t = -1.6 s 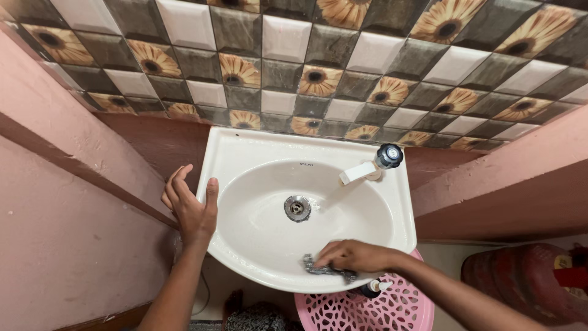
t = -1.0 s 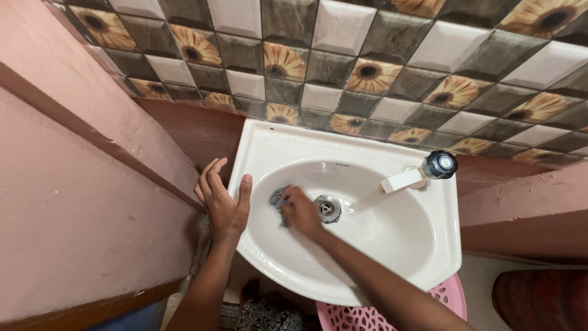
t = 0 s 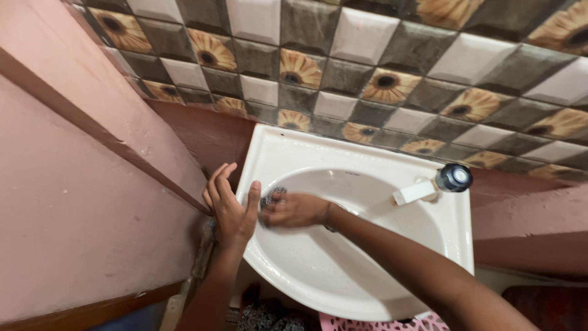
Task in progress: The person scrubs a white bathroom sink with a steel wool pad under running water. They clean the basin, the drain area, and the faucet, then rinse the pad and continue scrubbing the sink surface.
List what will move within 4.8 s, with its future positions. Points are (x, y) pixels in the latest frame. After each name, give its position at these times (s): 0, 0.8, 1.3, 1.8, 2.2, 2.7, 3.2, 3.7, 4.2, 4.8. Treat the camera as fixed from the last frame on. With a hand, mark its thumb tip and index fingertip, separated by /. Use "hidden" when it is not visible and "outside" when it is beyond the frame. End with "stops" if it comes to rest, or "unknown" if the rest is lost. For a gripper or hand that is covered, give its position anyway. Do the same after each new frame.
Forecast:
steel wool pad: (271, 202) (321, 277) (340, 201) (299, 268) (315, 200) (308, 222) (335, 241) (365, 237) (396, 254) (272, 248)
right hand: (276, 216)/(264, 212) (330, 284)/(326, 276) (347, 214)/(339, 206) (304, 275)/(299, 267) (315, 200)/(319, 198) (310, 222)/(310, 220) (334, 247)/(328, 241) (367, 254)/(361, 241) (403, 253)/(400, 246) (283, 250)/(283, 249)

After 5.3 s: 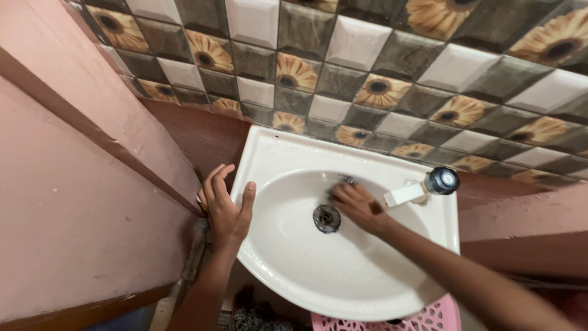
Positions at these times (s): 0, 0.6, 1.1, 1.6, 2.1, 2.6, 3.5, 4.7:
steel wool pad: (343, 186) (360, 171) (360, 166) (400, 175) (400, 175) (375, 175) (259, 146) (334, 166)
left hand: (255, 184)/(232, 167) (253, 191)/(231, 174) (226, 187)/(223, 185) (261, 152)/(252, 138) (262, 156)/(256, 141) (257, 153)/(254, 140) (211, 148)/(221, 139) (251, 145)/(238, 130)
right hand: (345, 207)/(333, 200) (362, 179)/(358, 173) (358, 170)/(362, 168) (380, 179)/(407, 172) (378, 183)/(388, 185) (355, 183)/(376, 179) (257, 158)/(257, 149) (323, 175)/(327, 166)

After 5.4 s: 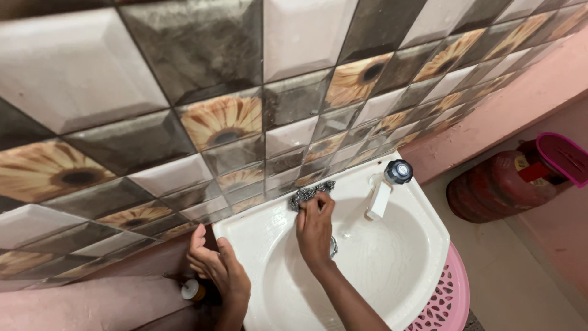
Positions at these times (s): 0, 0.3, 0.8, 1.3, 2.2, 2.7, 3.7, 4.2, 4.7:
steel wool pad: (309, 195) (359, 172) (348, 175) (328, 187) (331, 184) (217, 261) (233, 232) (306, 200) (341, 182)
left hand: (224, 240)/(201, 227) (222, 238)/(201, 227) (223, 237)/(204, 226) (224, 239)/(206, 227) (180, 274)/(185, 254) (169, 290)/(175, 265) (206, 257)/(200, 244) (220, 249)/(206, 240) (219, 250)/(208, 243)
right hand: (309, 208)/(311, 204) (353, 180)/(359, 174) (335, 187)/(347, 175) (321, 199)/(327, 190) (323, 197)/(326, 193) (227, 273)/(220, 261) (248, 240)/(240, 231) (282, 203)/(311, 191) (325, 189)/(344, 173)

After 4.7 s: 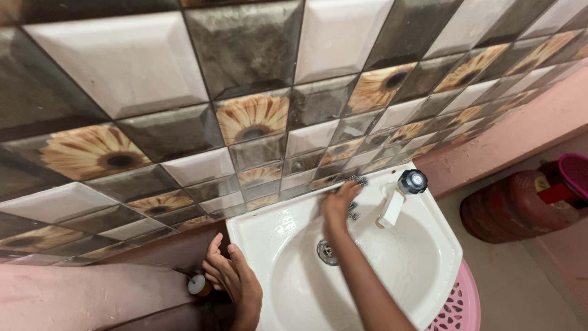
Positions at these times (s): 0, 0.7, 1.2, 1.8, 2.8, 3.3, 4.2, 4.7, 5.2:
steel wool pad: (354, 191) (358, 200) (336, 197) (257, 274) outside outside (436, 246) outside (249, 307)
left hand: (231, 245)/(220, 238) (231, 246)/(219, 237) (224, 250)/(216, 238) (173, 288)/(181, 261) (203, 312)/(189, 294) (259, 293)/(228, 278) (258, 298)/(223, 283) outside/(178, 314) (183, 329)/(179, 301)
right hand: (337, 197)/(357, 183) (332, 203)/(350, 183) (326, 207)/(323, 200) (262, 291)/(250, 286) outside outside (453, 263)/(435, 260) outside (255, 323)/(250, 302)

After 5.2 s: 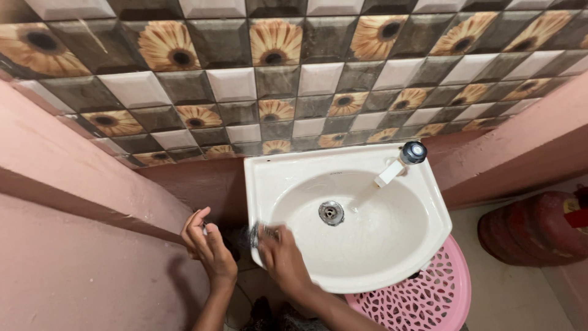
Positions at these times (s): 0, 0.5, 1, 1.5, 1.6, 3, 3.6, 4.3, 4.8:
steel wool pad: (260, 234) (319, 286) (375, 276) (418, 198) (418, 158) (376, 258) (378, 225) (316, 260) (343, 268)
left hand: (209, 225)/(207, 211) (276, 223)/(263, 207) (283, 226)/(263, 210) (281, 228)/(259, 210) (280, 229)/(258, 213) (283, 230)/(262, 211) stops
right hand: (263, 247)/(261, 231) (320, 301)/(313, 283) (385, 291)/(370, 276) (430, 208)/(420, 203) (421, 180)/(413, 175) (368, 269)/(369, 268) (367, 234)/(364, 220) (324, 262)/(324, 272) (348, 288)/(345, 292)

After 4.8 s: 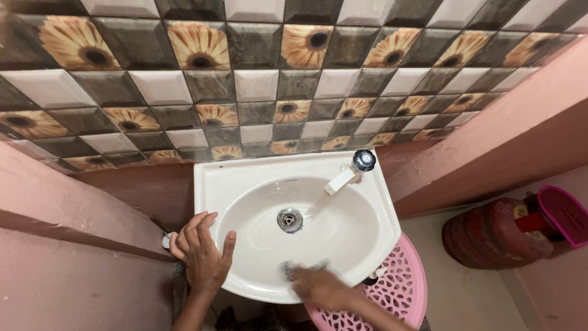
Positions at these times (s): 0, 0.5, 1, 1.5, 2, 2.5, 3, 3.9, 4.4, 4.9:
steel wool pad: (299, 270) (295, 255) (310, 233) (306, 261) (306, 266) (320, 230) (330, 236) (234, 256) (247, 230) (244, 233)
left hand: (234, 234)/(214, 216) (231, 234)/(212, 217) (232, 234)/(212, 217) (229, 235)/(211, 218) (232, 234)/(215, 216) (232, 235)/(214, 218) (226, 236)/(210, 217) (171, 231)/(169, 211) (232, 209)/(222, 193) (232, 210)/(219, 192)
right hand: (302, 291)/(301, 295) (286, 258)/(299, 267) (291, 245)/(290, 234) (303, 266)/(299, 265) (304, 275)/(300, 269) (303, 250)/(306, 236) (312, 249)/(319, 233) (235, 264)/(239, 273) (232, 236)/(243, 229) (233, 239)/(248, 222)

